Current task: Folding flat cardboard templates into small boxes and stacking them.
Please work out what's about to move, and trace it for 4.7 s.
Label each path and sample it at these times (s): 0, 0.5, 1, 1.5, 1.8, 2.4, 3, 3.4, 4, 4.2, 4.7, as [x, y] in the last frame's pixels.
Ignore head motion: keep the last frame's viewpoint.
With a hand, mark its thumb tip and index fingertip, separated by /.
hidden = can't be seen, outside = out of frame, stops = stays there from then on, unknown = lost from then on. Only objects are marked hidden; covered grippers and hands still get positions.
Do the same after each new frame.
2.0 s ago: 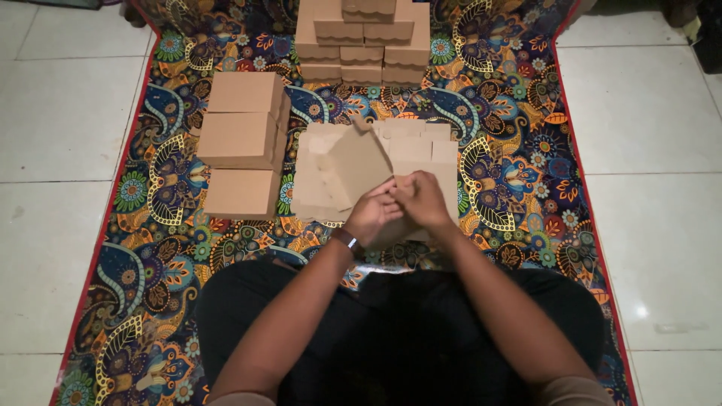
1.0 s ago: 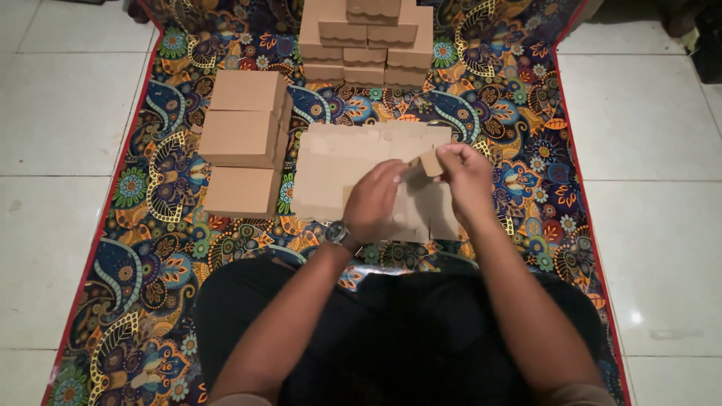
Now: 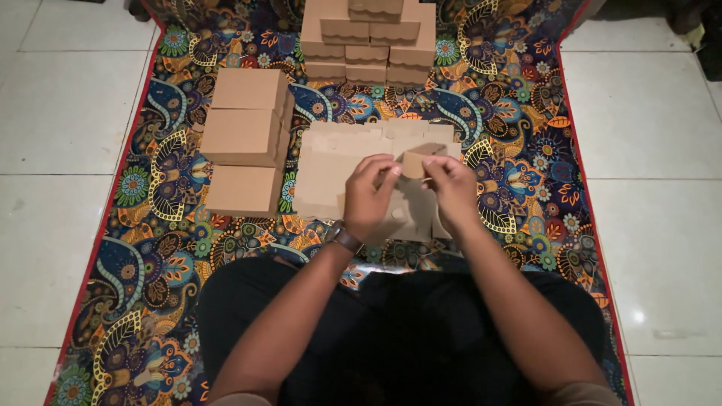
small brown cardboard box: [404, 189] [401, 187] [400, 188] [401, 186] [402, 186] [405, 188] [410, 189] [415, 191] [384, 186] [376, 183] [387, 180]
left hand: [397, 166]/[399, 165] [396, 167]/[394, 165] [395, 168]/[394, 168] [398, 169]/[397, 170] [395, 168]/[394, 167] [400, 170]/[401, 170] [404, 172]/[404, 170] [410, 179]/[396, 151] [338, 149]/[336, 129] [327, 147]/[325, 129] [389, 175]/[386, 157]
right hand: [427, 160]/[423, 163] [415, 168]/[409, 170] [417, 168]/[410, 173] [409, 171]/[406, 171] [410, 170]/[406, 171] [405, 174]/[407, 176] [411, 176]/[419, 169] [405, 176]/[409, 174] [413, 174]/[420, 173] [424, 166]/[440, 152] [414, 168]/[412, 164]

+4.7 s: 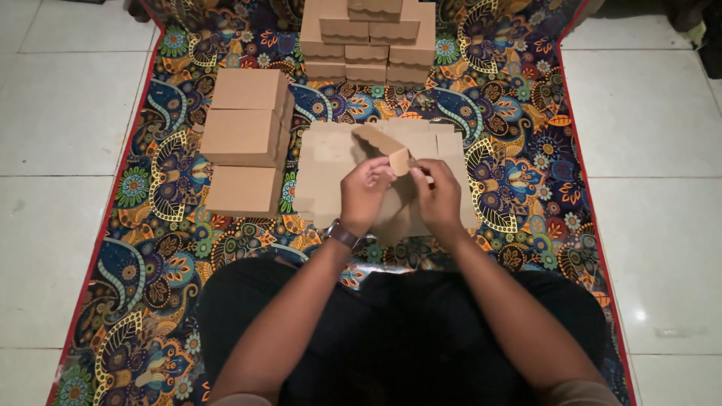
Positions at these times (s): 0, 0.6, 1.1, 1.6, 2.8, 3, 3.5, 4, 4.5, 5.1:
small brown cardboard box: [387, 180] [385, 179] [377, 179] [389, 180] [385, 185] [385, 186] [386, 185] [383, 172] [384, 154] [374, 165]
left hand: [389, 176]/[386, 157] [395, 178]/[395, 168] [397, 178]/[399, 166] [358, 171]/[343, 148] [345, 188]/[360, 175] [353, 213]/[362, 172] [355, 195]/[372, 174] [362, 192]/[361, 153] [392, 174]/[391, 166] [370, 150]/[343, 141]
right hand: [414, 168]/[412, 164] [406, 174]/[408, 169] [402, 177]/[404, 169] [423, 169]/[442, 140] [423, 203]/[409, 185] [422, 206]/[409, 188] [406, 213]/[397, 191] [400, 203]/[401, 173] [399, 182]/[415, 162] [385, 194]/[387, 168]

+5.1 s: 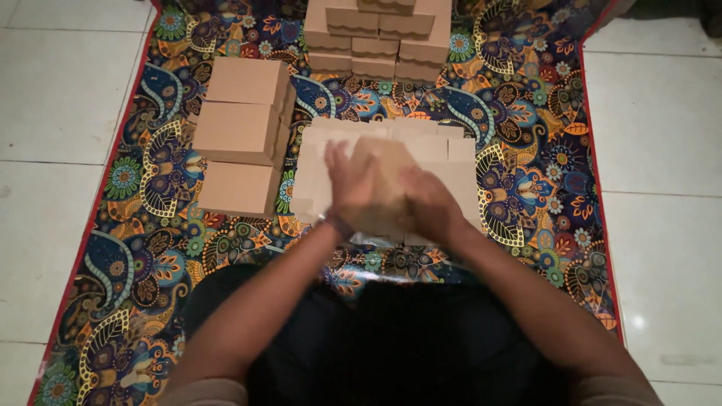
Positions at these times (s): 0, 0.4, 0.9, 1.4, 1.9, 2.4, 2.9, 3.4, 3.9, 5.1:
small brown cardboard box: [385, 175] [280, 184] [233, 185] stops
flat cardboard box template: [386, 191] [386, 191] [386, 191] [386, 191] [386, 191] [393, 190] [394, 182] [389, 181] [429, 154] [394, 165]
left hand: [380, 157]/[352, 144] [257, 170]/[248, 167] [237, 198]/[207, 171] [260, 210]/[257, 180] [299, 177]/[295, 144] [367, 235]/[366, 220] [372, 212]/[373, 215] [376, 173]/[376, 158] [365, 167]/[370, 165] [401, 197]/[389, 173]
right hand: [394, 203]/[397, 177] [393, 207]/[389, 184] [443, 193]/[439, 164] [440, 195]/[435, 167] [405, 247]/[412, 232] [410, 236]/[410, 229] [405, 237]/[405, 219] [456, 201]/[452, 198] [377, 189]/[379, 176] [399, 195]/[398, 180]

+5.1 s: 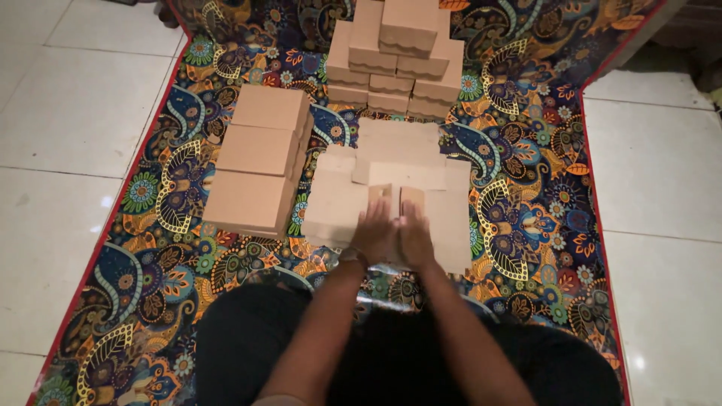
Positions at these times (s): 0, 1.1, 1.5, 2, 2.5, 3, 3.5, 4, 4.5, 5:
flat cardboard box template: [396, 192] [393, 205] [388, 212] [387, 226] [392, 234] [390, 239] [388, 236] [389, 224] [391, 219] [391, 209]
left hand: [402, 222]/[391, 199] [372, 211]/[353, 185] [383, 214]/[380, 201] [365, 193]/[349, 183] [380, 195]/[377, 194] [380, 193]/[376, 199] [372, 184]/[372, 174] [362, 168]/[363, 148] [377, 289]/[370, 259] [362, 250]/[356, 243]
right hand: [400, 221]/[399, 206] [418, 211]/[436, 203] [385, 215]/[397, 218] [410, 197]/[426, 190] [423, 200]/[446, 190] [424, 198]/[423, 198] [405, 182]/[417, 172] [430, 177]/[438, 164] [415, 274]/[411, 263] [415, 264]/[412, 255]

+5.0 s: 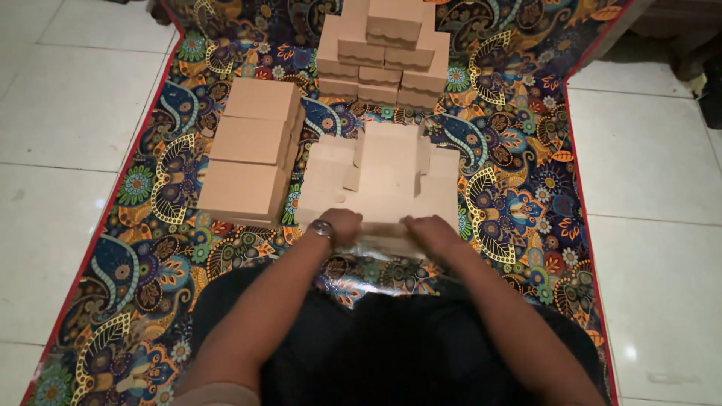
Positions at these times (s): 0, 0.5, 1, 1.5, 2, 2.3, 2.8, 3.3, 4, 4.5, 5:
flat cardboard box template: [388, 189] [384, 183] [384, 185] [389, 208] [388, 214] [394, 216] [393, 229] [391, 229] [386, 233] [388, 195] [377, 207]
left hand: [360, 230]/[354, 224] [355, 216]/[361, 205] [353, 237]/[365, 202] [353, 209]/[349, 195] [377, 243]/[386, 209] [374, 238]/[383, 204] [404, 273]/[389, 268] [357, 184]/[364, 171] [364, 194]/[370, 184] [377, 155]/[373, 132] [386, 229]/[382, 195]
right hand: [412, 236]/[409, 229] [394, 237]/[387, 215] [393, 245]/[392, 207] [407, 219]/[402, 214] [396, 240]/[406, 211] [393, 242]/[400, 220] [412, 200]/[424, 195] [424, 182]/[421, 174] [419, 193]/[417, 185] [443, 168]/[446, 162] [394, 212]/[391, 193]

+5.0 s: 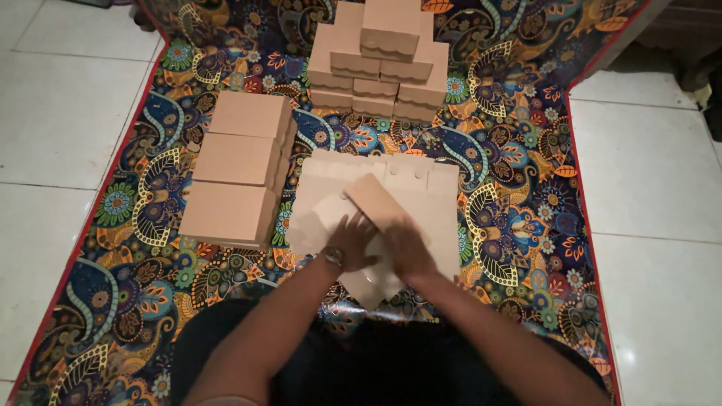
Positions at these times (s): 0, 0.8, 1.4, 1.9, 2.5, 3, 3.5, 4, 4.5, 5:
flat cardboard box template: [372, 235] [374, 236] [388, 221] [374, 176] [373, 200] [379, 203] [390, 210] [393, 213] [393, 213] [387, 213]
left hand: [381, 259]/[378, 221] [349, 287]/[363, 253] [373, 275]/[370, 274] [376, 229]/[385, 218] [343, 235]/[323, 229] [336, 238]/[333, 235] [346, 233]/[341, 227] [371, 243]/[362, 233] [373, 243]/[364, 234] [385, 247]/[369, 242]
right hand: [390, 240]/[387, 219] [415, 208]/[412, 198] [431, 237]/[449, 232] [414, 256]/[418, 245] [432, 255]/[442, 243] [429, 262]/[442, 250] [364, 271]/[373, 273] [379, 259]/[380, 251] [385, 253]/[382, 250] [377, 255]/[378, 243]

